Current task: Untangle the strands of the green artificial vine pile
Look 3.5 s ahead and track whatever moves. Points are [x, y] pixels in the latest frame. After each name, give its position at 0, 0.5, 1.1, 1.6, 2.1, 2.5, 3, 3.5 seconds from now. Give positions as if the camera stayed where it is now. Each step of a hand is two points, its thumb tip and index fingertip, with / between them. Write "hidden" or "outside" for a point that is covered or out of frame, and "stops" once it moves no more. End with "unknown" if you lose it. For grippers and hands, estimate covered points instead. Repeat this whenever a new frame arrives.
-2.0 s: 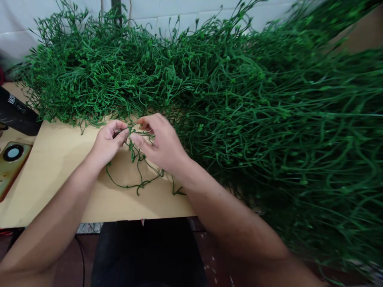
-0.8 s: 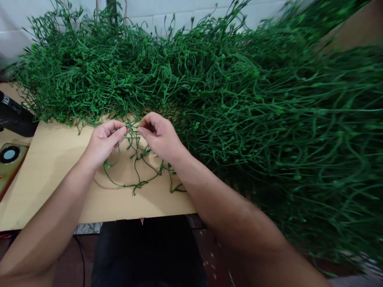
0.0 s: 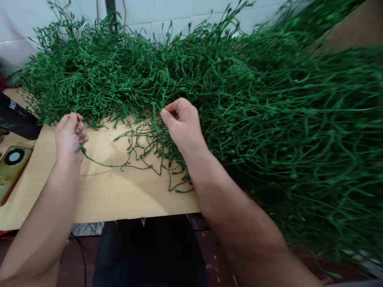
green artificial vine strand: [87, 155] [114, 151] [114, 152] [117, 149] [114, 148] [118, 153] [120, 152] [83, 160]
left hand: [84, 106]/[80, 120] [121, 128]/[121, 124] [125, 128]/[123, 127] [121, 127]/[121, 123] [125, 123]/[123, 132] [136, 133]/[124, 145] [130, 150]/[118, 163] [74, 108]/[67, 138]
right hand: [159, 112]/[163, 114] [137, 128]/[138, 129] [127, 139]/[135, 147] [124, 145]/[135, 153] [128, 127]/[132, 135] [138, 119]/[141, 129] [143, 113]/[154, 127] [147, 114]/[150, 118]

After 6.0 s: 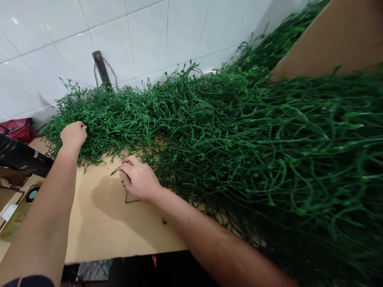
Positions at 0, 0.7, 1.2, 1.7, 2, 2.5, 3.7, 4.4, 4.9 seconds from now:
green artificial vine sprig: [84, 129] [96, 151] [109, 176] [107, 179] [106, 180] [107, 183] [106, 182] [112, 185] [112, 186]
right hand: [122, 172]/[120, 174] [124, 167]/[121, 168] [116, 172]/[117, 176] [116, 175]/[123, 181] [118, 176]/[117, 174] [121, 173]/[124, 176] [119, 176]/[120, 171] [122, 174]/[124, 180] [121, 179]/[125, 184]

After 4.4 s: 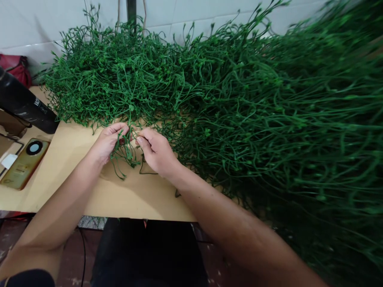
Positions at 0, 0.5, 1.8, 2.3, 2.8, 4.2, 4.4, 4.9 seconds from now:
green artificial vine sprig: [124, 149] [125, 150] hidden [124, 150] [127, 152] [117, 144] [122, 147] [125, 151]
right hand: [138, 138]/[139, 146] [136, 144]/[142, 150] [141, 145]/[153, 155] [132, 140]/[137, 143] [131, 139]/[138, 140] [166, 121]/[169, 114] [138, 136]/[139, 134] [130, 144]/[136, 150]

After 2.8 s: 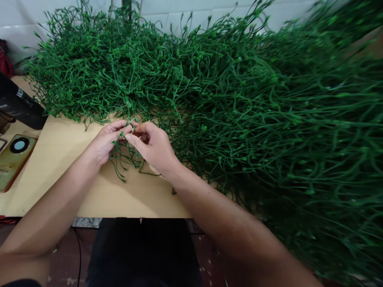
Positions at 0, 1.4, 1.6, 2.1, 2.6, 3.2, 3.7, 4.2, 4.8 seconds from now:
green artificial vine sprig: [123, 150] [112, 141] [118, 144] [121, 149] [118, 146] [120, 149] [122, 149] [122, 147] [113, 140]
left hand: [135, 127]/[134, 130] [109, 115]/[116, 117] [118, 119]/[123, 119] [125, 124]/[124, 127] [122, 121]/[123, 125] [130, 126]/[128, 129] [129, 125]/[130, 131] [132, 127]/[127, 135] [114, 118]/[114, 123]
right hand: [126, 136]/[134, 137] [163, 117]/[166, 110] [135, 133]/[135, 131] [126, 141]/[132, 147] [127, 140]/[137, 148] [129, 144]/[127, 135] [134, 130]/[133, 137] [129, 141]/[134, 152] [149, 127]/[153, 121]

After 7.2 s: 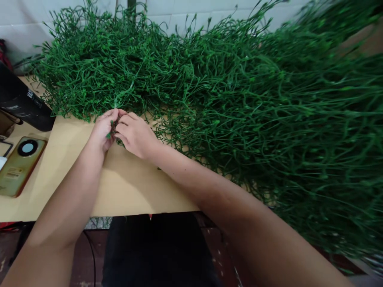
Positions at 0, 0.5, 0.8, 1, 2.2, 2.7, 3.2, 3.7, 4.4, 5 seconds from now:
green artificial vine sprig: [114, 129] [114, 130] [115, 129] [111, 128] [113, 128] [109, 125] [108, 136] [116, 137] [120, 134] [109, 134]
left hand: [119, 110]/[121, 114] [106, 105]/[107, 110] [113, 107]/[114, 113] [114, 106]/[115, 113] [116, 110]/[115, 114] [111, 112]/[110, 111] [99, 108]/[101, 112] [108, 103]/[110, 111] [110, 103]/[114, 110] [106, 106]/[106, 113]
right hand: [116, 134]/[116, 132] [114, 179]/[115, 180] [120, 129]/[115, 122] [119, 133]/[111, 128] [113, 130]/[110, 128] [113, 139]/[102, 139] [116, 147]/[115, 149] [127, 130]/[135, 120] [119, 133]/[121, 131] [114, 146]/[118, 151]

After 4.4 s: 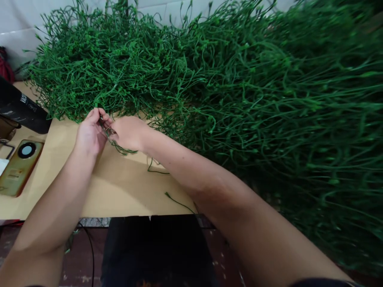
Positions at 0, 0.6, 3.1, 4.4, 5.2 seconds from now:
green artificial vine sprig: [111, 136] [100, 136] [105, 134] [111, 135] [132, 165]
left hand: [100, 106]/[103, 113] [97, 108]/[96, 116] [101, 107]/[103, 112] [102, 111]/[102, 116] [175, 200]/[150, 202]
right hand: [110, 135]/[113, 133] [104, 148]/[109, 153] [305, 155]/[276, 139] [125, 139]/[131, 146] [126, 139]/[129, 149]

